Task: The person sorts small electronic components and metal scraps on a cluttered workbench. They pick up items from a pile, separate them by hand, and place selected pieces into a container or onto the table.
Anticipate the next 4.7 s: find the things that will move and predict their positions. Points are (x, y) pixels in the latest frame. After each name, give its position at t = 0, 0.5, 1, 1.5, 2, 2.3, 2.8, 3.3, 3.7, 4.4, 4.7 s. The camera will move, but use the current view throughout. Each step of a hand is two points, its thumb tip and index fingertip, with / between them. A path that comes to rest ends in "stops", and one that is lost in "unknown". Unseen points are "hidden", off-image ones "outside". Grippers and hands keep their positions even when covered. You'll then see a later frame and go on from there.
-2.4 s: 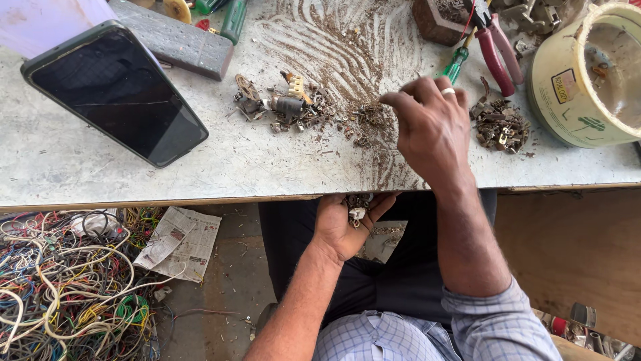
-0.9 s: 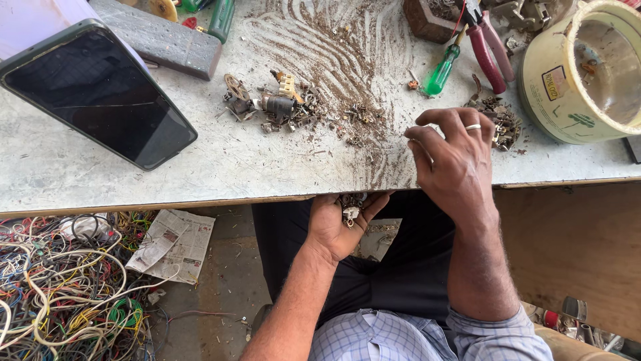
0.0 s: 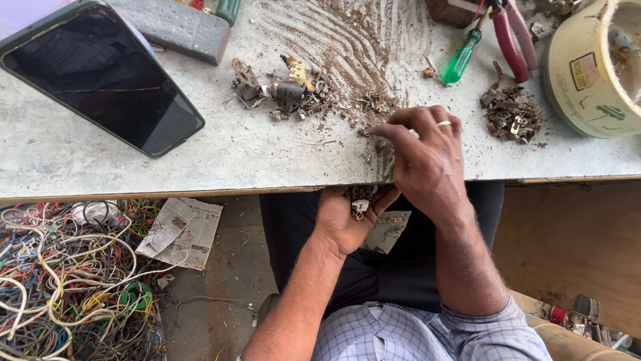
right hand: (399, 138)/(376, 132) (401, 141)/(372, 132) (401, 138)/(369, 131) (426, 139)/(407, 138) (408, 145)/(383, 134) (396, 139)/(364, 126) (393, 137)/(362, 132) (388, 185)/(362, 154) (393, 197)/(367, 176) (399, 119)/(387, 116) (391, 138)/(386, 132)

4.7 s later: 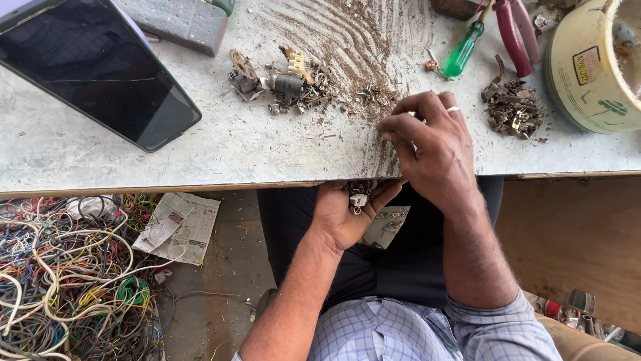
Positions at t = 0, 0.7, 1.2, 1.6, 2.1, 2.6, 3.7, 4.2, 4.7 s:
right hand: (391, 133)/(385, 127) (452, 116)/(449, 110) (472, 115)/(460, 108) (400, 92)/(386, 82) (400, 93)/(375, 86) (414, 103)/(403, 105) (411, 131)/(416, 117) (423, 121)/(422, 118) (419, 116)/(390, 104)

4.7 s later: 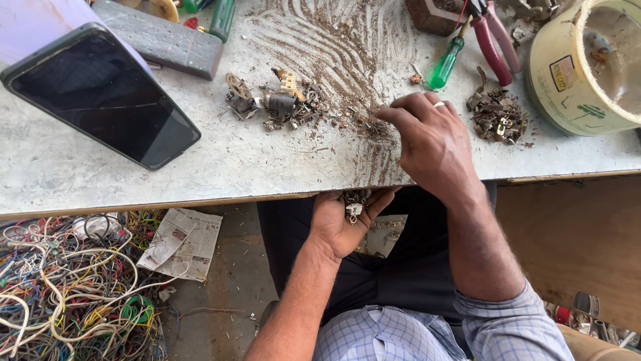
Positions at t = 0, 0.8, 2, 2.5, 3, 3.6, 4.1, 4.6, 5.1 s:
handful of metal scraps with white connector: (355, 206) (355, 206) (354, 205) (354, 206) (354, 208) (358, 206) (354, 206) (374, 214) hidden
left hand: (342, 167)/(374, 164) (342, 169)/(373, 164) (343, 171)/(372, 165) (341, 167)/(375, 166) (346, 172)/(363, 168) (351, 174)/(372, 169) (352, 175)/(372, 170) (366, 190)/(390, 190) (559, 285)/(570, 274)
right hand: (405, 123)/(376, 113) (384, 107)/(360, 92) (368, 118)/(336, 106) (402, 125)/(378, 117) (380, 170)/(353, 136) (406, 184)/(381, 159) (388, 223)/(370, 204) (410, 198)/(399, 190) (520, 241)/(503, 230)

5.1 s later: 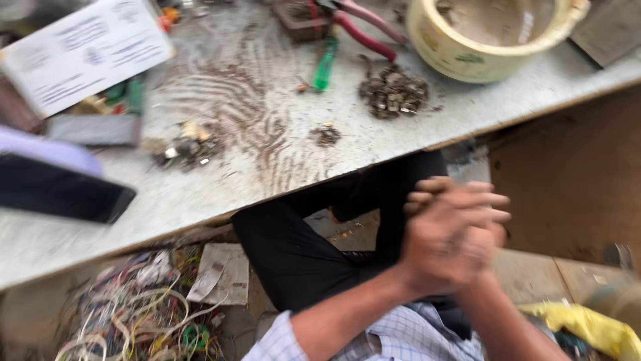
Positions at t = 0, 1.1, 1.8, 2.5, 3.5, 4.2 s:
left hand: (474, 234)/(490, 219) outside (496, 217)/(488, 212) (395, 238)/(411, 221) (180, 293)/(182, 274) (279, 217)/(298, 205)
right hand: (467, 196)/(440, 190) (518, 215)/(497, 211) outside outside (137, 333)/(109, 322) (243, 152)/(243, 145)

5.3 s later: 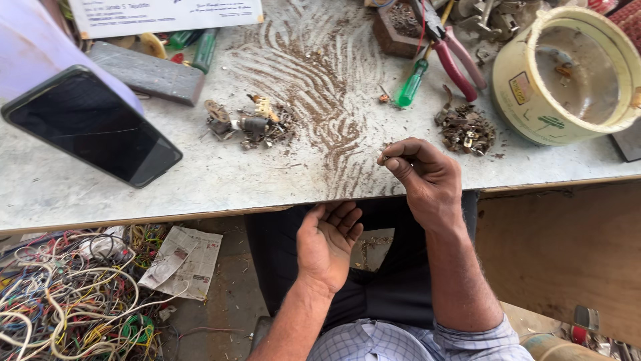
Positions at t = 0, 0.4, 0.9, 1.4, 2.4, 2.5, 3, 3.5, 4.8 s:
small bunch of brass contacts and screws: (395, 156) (395, 156) (395, 156) (395, 156) (395, 156) (395, 153) (384, 185) (375, 213) (406, 230)
left hand: (319, 206)/(340, 201) (319, 207)/(337, 202) (320, 207)/(339, 200) (330, 208)/(353, 202) (357, 209)/(387, 205) (367, 205)/(397, 203) (372, 174)/(412, 178) (371, 186)/(391, 182) (406, 206)/(438, 193)
right hand: (387, 161)/(386, 153) (510, 162)/(514, 161) outside outside (427, 155)/(405, 134) (426, 165)/(396, 135) (397, 232)/(384, 201) (412, 218)/(395, 193) (431, 226)/(440, 222)

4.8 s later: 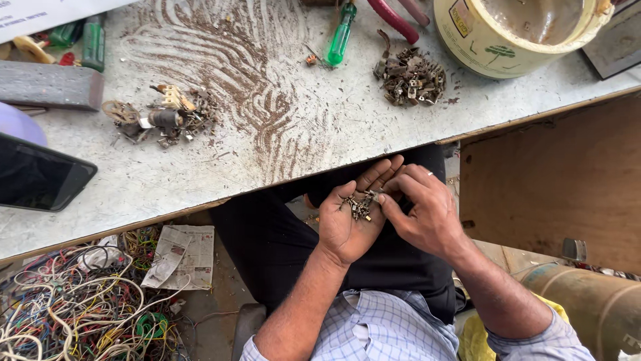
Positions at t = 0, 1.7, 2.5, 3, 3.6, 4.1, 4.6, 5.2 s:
small bunch of brass contacts and screws: (361, 206) (362, 210) (372, 216) (374, 217) (375, 229) (363, 207) (363, 206) (372, 210)
left hand: (350, 182)/(386, 161) (354, 188)/(387, 166) (363, 193)/(397, 170) (366, 194)/(399, 173) (362, 207)/(395, 183) (355, 186)/(377, 169) (351, 188)/(378, 165) (363, 188)/(393, 164)
right hand: (383, 198)/(392, 193) outside unknown

